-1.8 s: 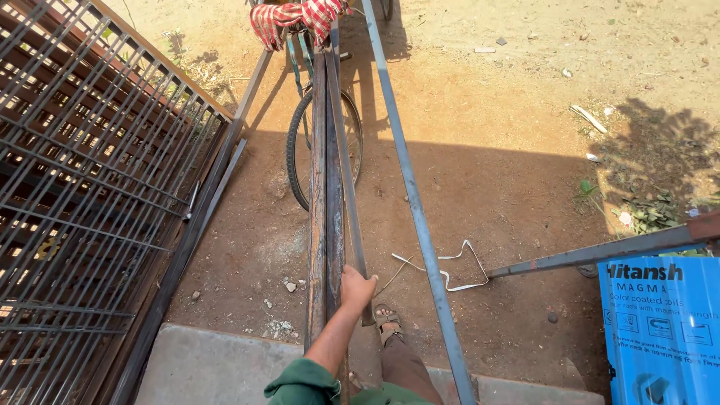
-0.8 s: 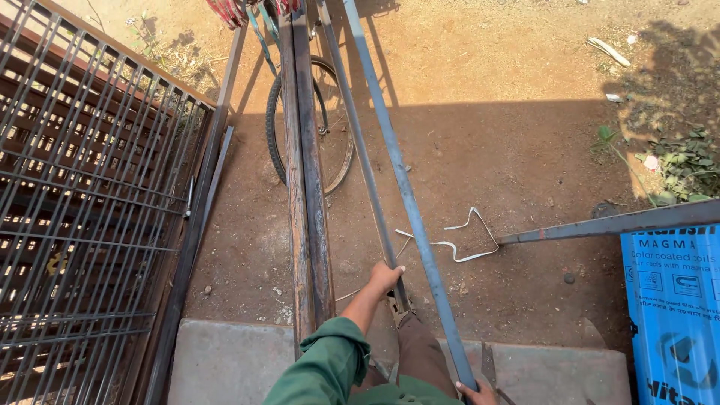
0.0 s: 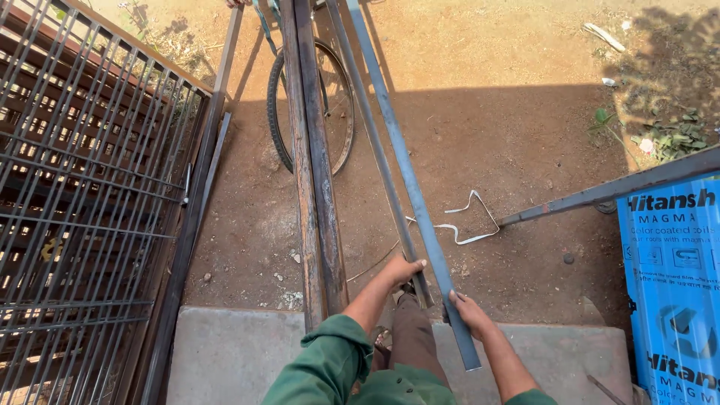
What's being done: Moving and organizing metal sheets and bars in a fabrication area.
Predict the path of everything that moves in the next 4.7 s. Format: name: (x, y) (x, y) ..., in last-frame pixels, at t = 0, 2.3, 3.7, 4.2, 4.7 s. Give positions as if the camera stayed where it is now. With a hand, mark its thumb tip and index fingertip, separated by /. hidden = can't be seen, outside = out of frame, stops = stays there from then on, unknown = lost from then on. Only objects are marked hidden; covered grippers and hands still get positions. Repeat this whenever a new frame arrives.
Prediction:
blue-grey metal bar: (412, 186) (408, 166) (399, 173) (401, 167) (404, 181)
thin dark metal bar: (379, 152) (403, 167) (404, 172) (408, 167) (412, 183)
right hand: (448, 292)/(445, 304) (434, 268)/(444, 270) (427, 274)/(440, 262) (430, 271)/(444, 260) (439, 299)/(451, 287)

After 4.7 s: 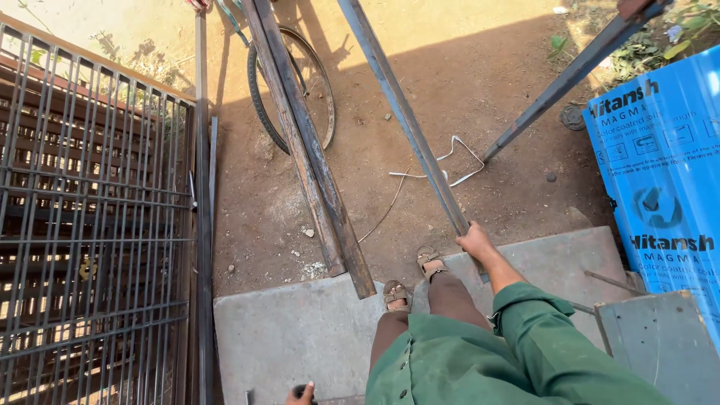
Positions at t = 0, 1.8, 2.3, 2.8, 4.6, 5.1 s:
blue-grey metal bar: (406, 129) (481, 234) (526, 276) (497, 256) hidden hidden
thin dark metal bar: (414, 129) (508, 239) (549, 282) (489, 248) hidden hidden
left hand: (310, 370)/(307, 377) (546, 334)/(582, 352) (562, 319)/(617, 345) (504, 292)/(537, 291) (492, 303)/(480, 297) (467, 314)/(452, 302)

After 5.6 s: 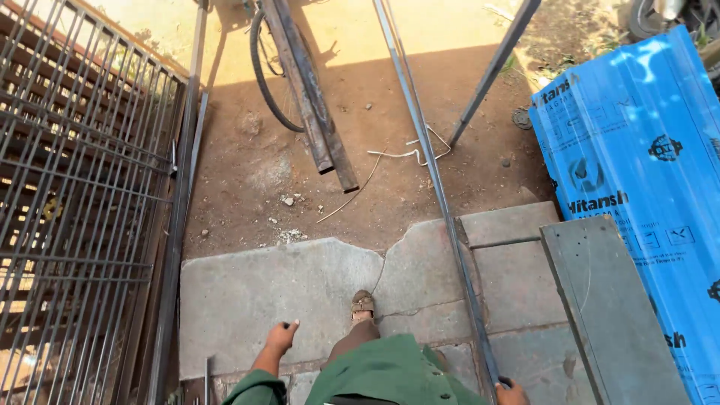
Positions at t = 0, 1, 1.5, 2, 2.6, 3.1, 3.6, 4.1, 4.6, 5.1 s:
blue-grey metal bar: (435, 186) (380, 79) stops
thin dark metal bar: (440, 186) (365, 45) stops
pair of rusty rectangular steel tubes: (306, 90) (306, 90) (328, 105) (315, 101) (314, 98) (313, 101) (310, 96) stops
left hand: (301, 318)/(293, 329) (283, 243)/(292, 252) (352, 170)/(346, 182) (342, 159)/(330, 170) (363, 179)/(348, 187) (365, 189)/(358, 187) (366, 192)/(364, 191) (368, 191)/(366, 191) (370, 186)/(368, 186) (371, 186)/(366, 184)
right hand: (489, 388)/(496, 379) (446, 252)/(446, 250) (386, 201)/(391, 196) (366, 184)/(369, 182) (333, 166)/(348, 160) (335, 182)/(357, 167) (334, 180)/(359, 161) stops

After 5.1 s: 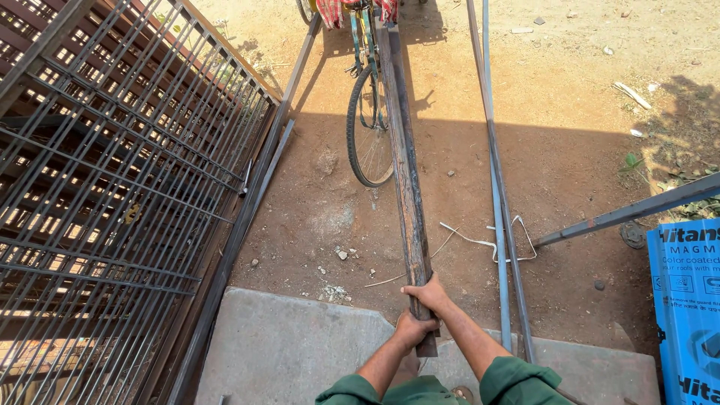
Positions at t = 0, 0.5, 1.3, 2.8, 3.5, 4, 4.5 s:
pair of rusty rectangular steel tubes: (405, 182) (411, 180) (416, 190) (417, 186) (421, 183) (406, 182) (418, 181)
left hand: (438, 324)/(432, 315) (440, 323)/(433, 311) (437, 333)/(434, 323) (433, 327)/(415, 321) (442, 312)/(436, 308) (423, 319)/(421, 319) (441, 302)/(445, 306)
right hand: (404, 289)/(429, 277) (406, 289)/(433, 276) (410, 302)/(444, 289) (440, 293)/(419, 296) (438, 284)/(428, 280) (425, 285)/(396, 286) (441, 277)/(414, 276)

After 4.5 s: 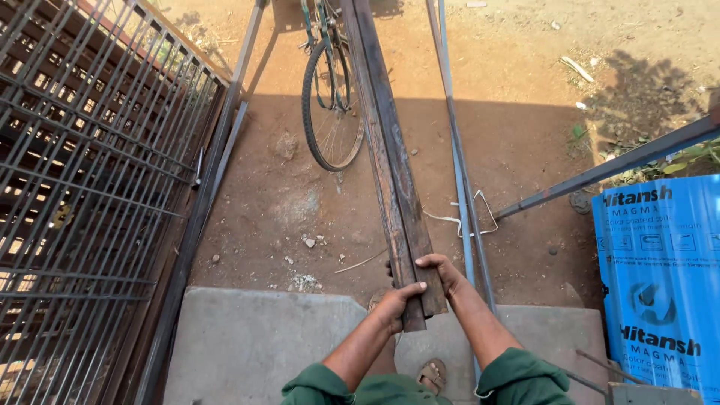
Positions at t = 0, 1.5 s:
pair of rusty rectangular steel tubes: (390, 166) (429, 194)
left hand: (423, 286)/(428, 289) (441, 344)/(437, 342)
right hand: (421, 261)/(394, 263) (426, 326)/(423, 322)

